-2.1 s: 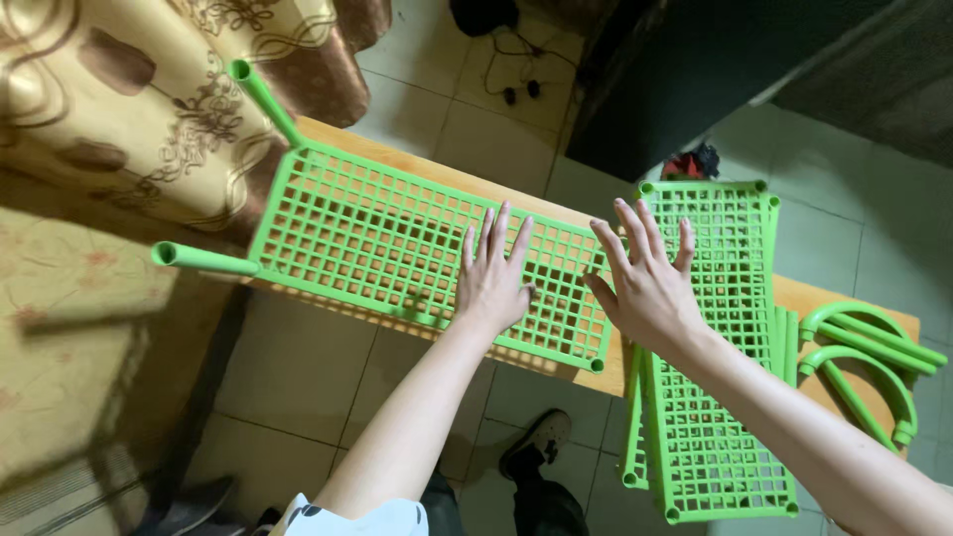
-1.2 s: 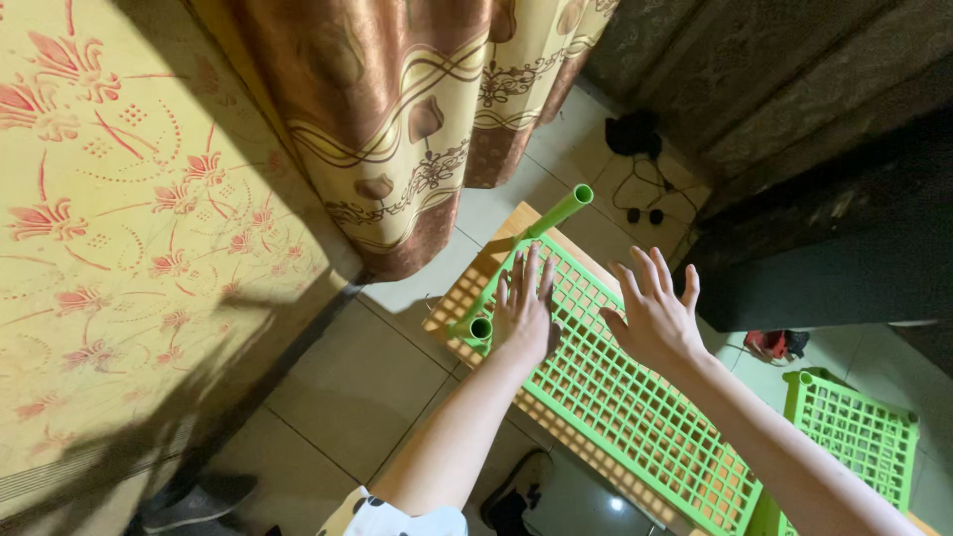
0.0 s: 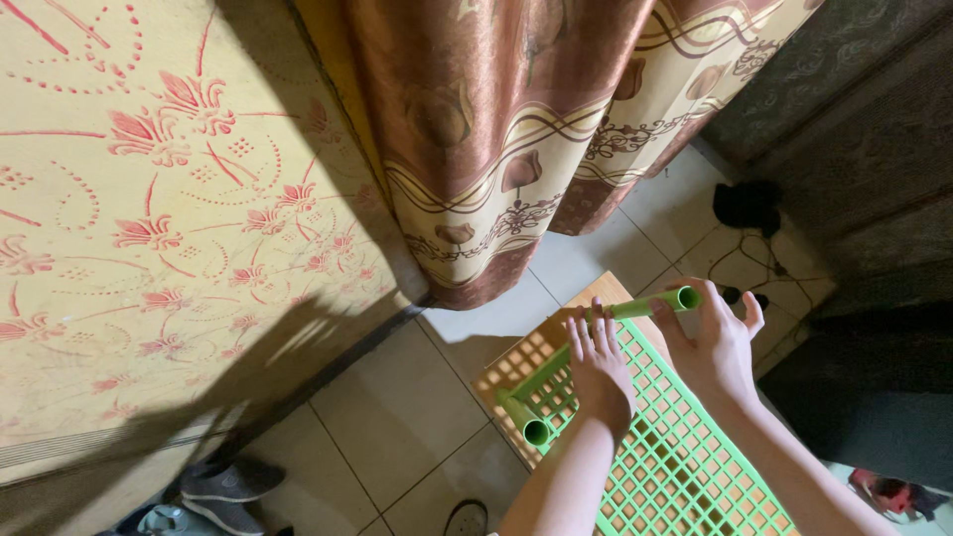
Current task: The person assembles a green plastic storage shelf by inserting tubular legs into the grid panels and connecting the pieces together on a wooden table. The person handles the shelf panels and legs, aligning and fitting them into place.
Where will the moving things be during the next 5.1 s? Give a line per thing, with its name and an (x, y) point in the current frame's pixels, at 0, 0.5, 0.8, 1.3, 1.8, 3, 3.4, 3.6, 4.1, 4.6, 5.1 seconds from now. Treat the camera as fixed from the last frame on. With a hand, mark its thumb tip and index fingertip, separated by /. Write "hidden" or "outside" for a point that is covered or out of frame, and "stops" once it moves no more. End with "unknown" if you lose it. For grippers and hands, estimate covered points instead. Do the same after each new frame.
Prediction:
green plastic tube leg: (645, 305) (650, 303) (645, 296) (657, 306) (650, 302) (656, 301) (657, 303) (654, 302) (657, 306) (652, 300) (678, 307)
left hand: (622, 371)/(605, 310) (618, 352)/(605, 302) (614, 349)/(604, 301) (617, 353)/(607, 303) (624, 364)/(607, 332) (628, 355)/(619, 294) (629, 373)/(617, 297) (628, 367)/(618, 296) (622, 360)/(622, 301) (620, 333)/(614, 286) (618, 362)/(614, 302)
right hand: (656, 305)/(673, 287) (669, 312)/(683, 290) (654, 296)/(673, 279) (677, 315)/(691, 291) (660, 308)/(682, 288) (681, 311)/(700, 299) (691, 305)/(712, 300) (682, 300)/(698, 292) (695, 316)/(701, 297) (680, 293)/(691, 286) (706, 314)/(712, 298)

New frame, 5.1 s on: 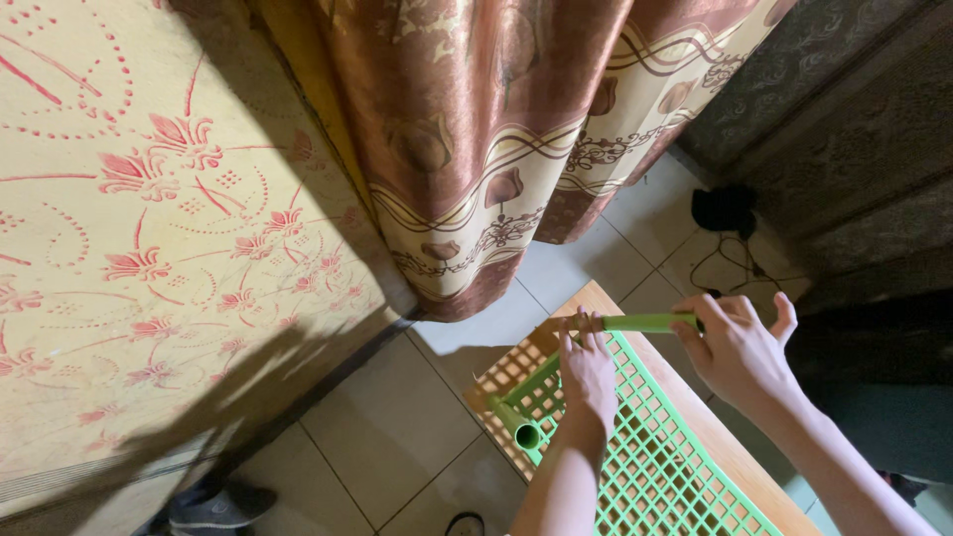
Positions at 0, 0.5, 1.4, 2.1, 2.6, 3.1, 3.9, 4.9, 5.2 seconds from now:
green plastic tube leg: (648, 323) (615, 315) (629, 305) (646, 312) (643, 322) (636, 324) (716, 405) outside outside
left hand: (599, 375)/(593, 317) (602, 365)/(590, 325) (591, 360)/(585, 304) (601, 356)/(592, 304) (598, 359)/(592, 310) (596, 359)/(589, 305) (641, 355)/(676, 319) outside outside
right hand: (677, 327)/(682, 312) (625, 311)/(645, 295) (651, 307)/(651, 285) (664, 313)/(691, 313) (678, 348)/(672, 310) (685, 347)/(673, 329) (761, 459)/(768, 435) outside outside

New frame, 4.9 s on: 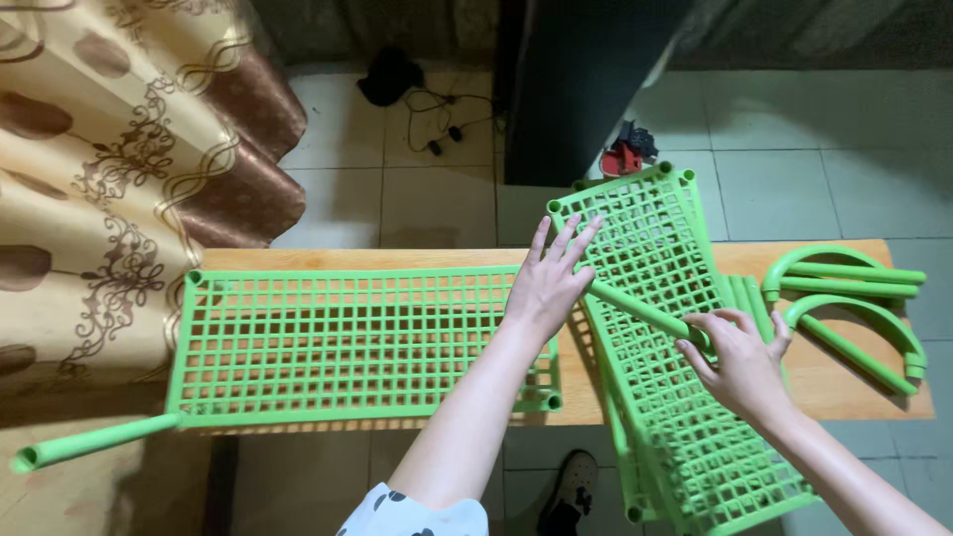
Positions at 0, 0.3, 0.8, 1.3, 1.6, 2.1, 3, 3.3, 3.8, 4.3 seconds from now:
green plastic tube leg: (643, 311) (746, 346) (813, 384) (815, 397) (806, 390) (804, 383) stops
left hand: (569, 278)/(572, 280) (680, 306)/(692, 301) (736, 342)/(752, 325) (719, 355)/(728, 337) (720, 357)/(727, 340) (733, 361)/(743, 343) (819, 378)/(842, 304) (809, 366)/(837, 276) (567, 388)/(533, 260) (275, 519)/(175, 421)
right hand: (679, 345)/(688, 319) (783, 381)/(794, 362) (851, 429)/(865, 416) (850, 440)/(861, 427) (839, 433)/(850, 422) (836, 423)/(850, 414) (863, 375)/(893, 327) (877, 346)/(911, 282) (600, 355)/(612, 257) (218, 483)/(200, 385)

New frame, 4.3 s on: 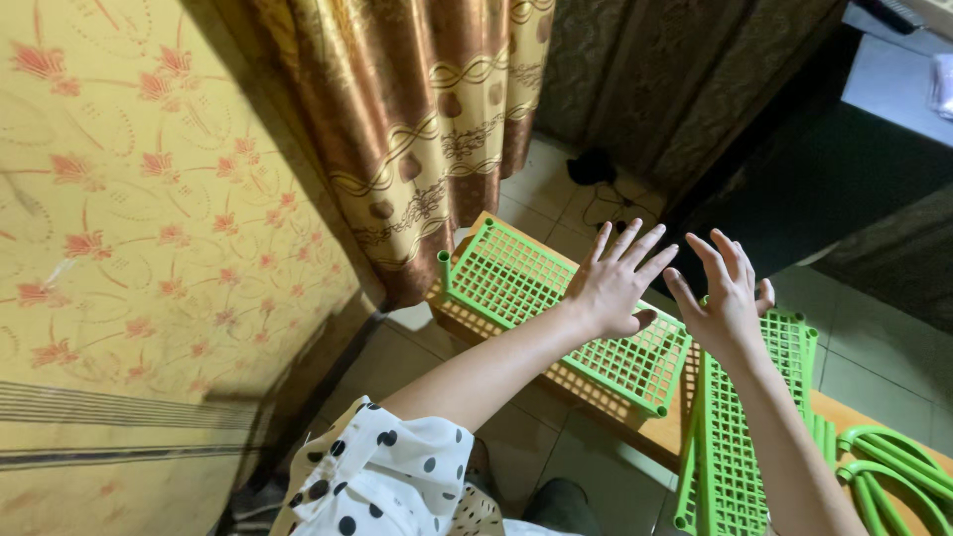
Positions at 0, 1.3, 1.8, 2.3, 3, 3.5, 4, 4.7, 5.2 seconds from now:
green plastic tube leg: (445, 274) (445, 274) (445, 274) (445, 274) (453, 267) (449, 270) (454, 265) (450, 266) (461, 254)
left hand: (647, 317)/(671, 245) (475, 311)/(457, 253) (436, 303)/(430, 247) (454, 308)/(450, 270) (460, 305)/(469, 277) (453, 294)/(474, 280) (452, 302)/(472, 276) (459, 305)/(473, 279) (451, 298)/(475, 274)
right hand: (667, 279)/(691, 239) (541, 288)/(538, 255) (489, 294)/(492, 254) (454, 282)/(451, 252) (454, 273)/(463, 260) (451, 275)/(461, 268) (457, 265)/(465, 250) (451, 270)/(462, 256) (465, 254)/(479, 241)

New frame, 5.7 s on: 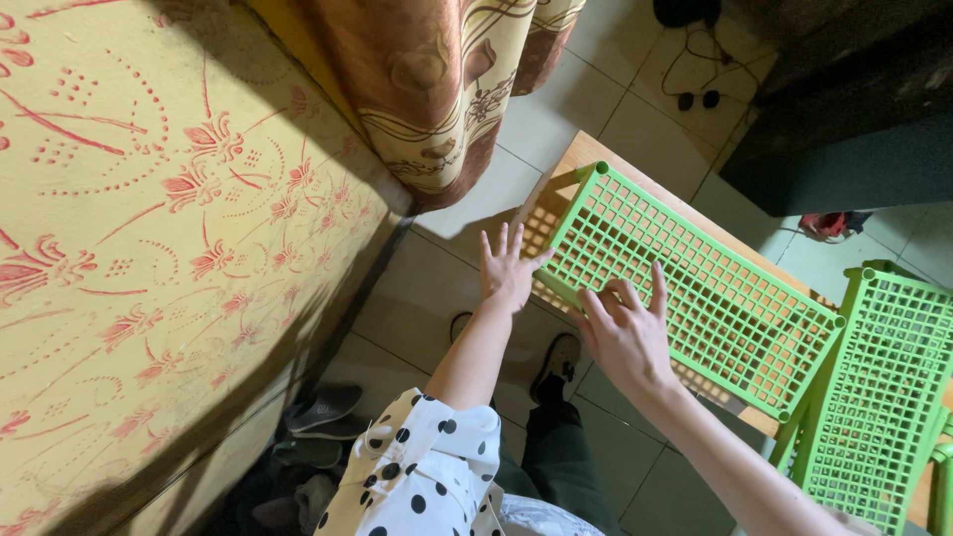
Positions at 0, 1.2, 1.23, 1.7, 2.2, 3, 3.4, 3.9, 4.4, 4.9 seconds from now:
green plastic tube leg: (563, 290) (573, 276) (573, 277) (573, 287) (575, 303) (577, 316) (630, 348) (705, 421) (779, 521) outside
left hand: (515, 293)/(549, 251) (514, 288)/(549, 252) (514, 288)/(550, 251) (514, 280)/(545, 252) (509, 292)/(546, 256) (519, 287)/(553, 265) (573, 323)/(582, 312) (659, 384)/(669, 376) (724, 471)/(738, 474) (752, 509)/(809, 494)
right hand: (576, 315)/(583, 296) (594, 280)/(603, 270) (592, 283)/(599, 272) (597, 293)/(610, 280) (591, 323)/(610, 294) (625, 344)/(619, 323) (677, 387)/(680, 361) (732, 471)/(747, 455) outside outside

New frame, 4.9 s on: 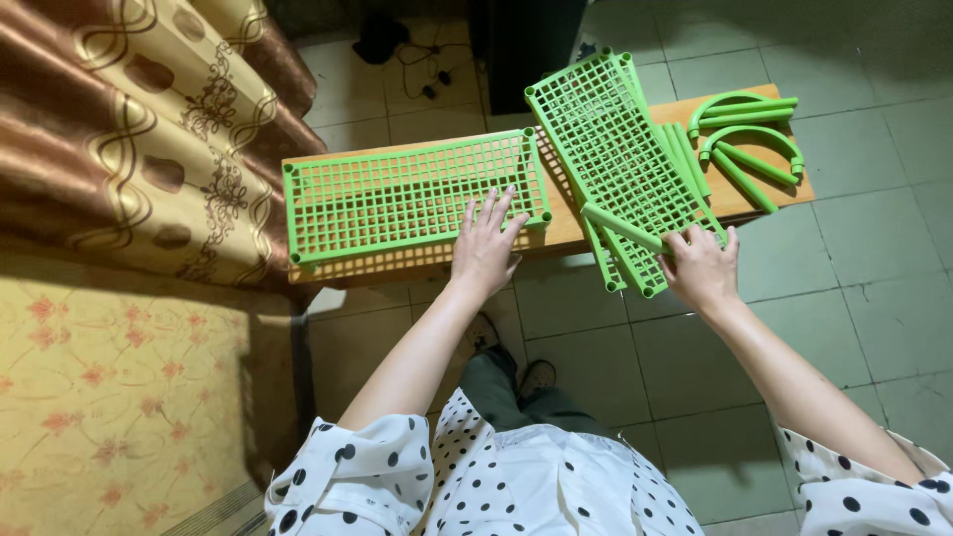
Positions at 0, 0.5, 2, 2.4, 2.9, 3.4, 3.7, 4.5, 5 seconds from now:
green plastic tube leg: (625, 229) (658, 219) (765, 196) (725, 213) (737, 229) (736, 227) (739, 223) (739, 231) (739, 231)
left hand: (518, 259)/(524, 215) (565, 219)/(580, 173) (688, 206)/(712, 162) (681, 212)/(707, 169) (685, 207)/(706, 164) (676, 210)/(699, 170) (678, 209)/(701, 169) (672, 185)/(677, 133) (599, 193)/(589, 145)
right hand: (660, 258)/(667, 241) (681, 244)/(692, 232) (796, 206)/(803, 194) (757, 222)/(764, 210) (760, 241)/(769, 233) (756, 239)/(767, 230) (756, 237)/(769, 222) (681, 166)/(695, 134) (638, 185)/(641, 154)

